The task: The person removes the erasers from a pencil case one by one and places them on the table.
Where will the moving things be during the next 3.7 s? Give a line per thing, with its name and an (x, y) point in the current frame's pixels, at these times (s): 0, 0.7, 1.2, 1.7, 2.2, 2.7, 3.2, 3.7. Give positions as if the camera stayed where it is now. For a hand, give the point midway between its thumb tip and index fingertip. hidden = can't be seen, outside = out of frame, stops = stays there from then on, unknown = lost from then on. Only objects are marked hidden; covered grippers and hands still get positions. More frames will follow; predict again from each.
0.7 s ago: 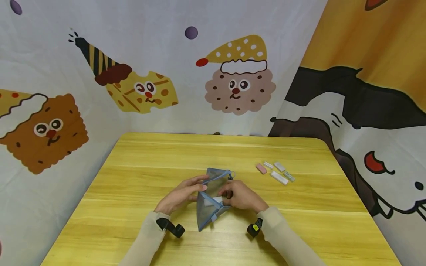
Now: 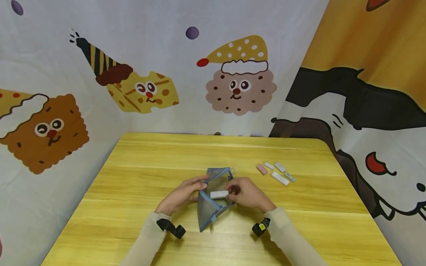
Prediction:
white rectangular eraser: (220, 194) (228, 187) (238, 183) (250, 180) (260, 180) (270, 182) stops
right hand: (227, 196) (235, 189) (246, 185) (258, 183) (269, 184) (278, 186) (278, 190) (280, 184)

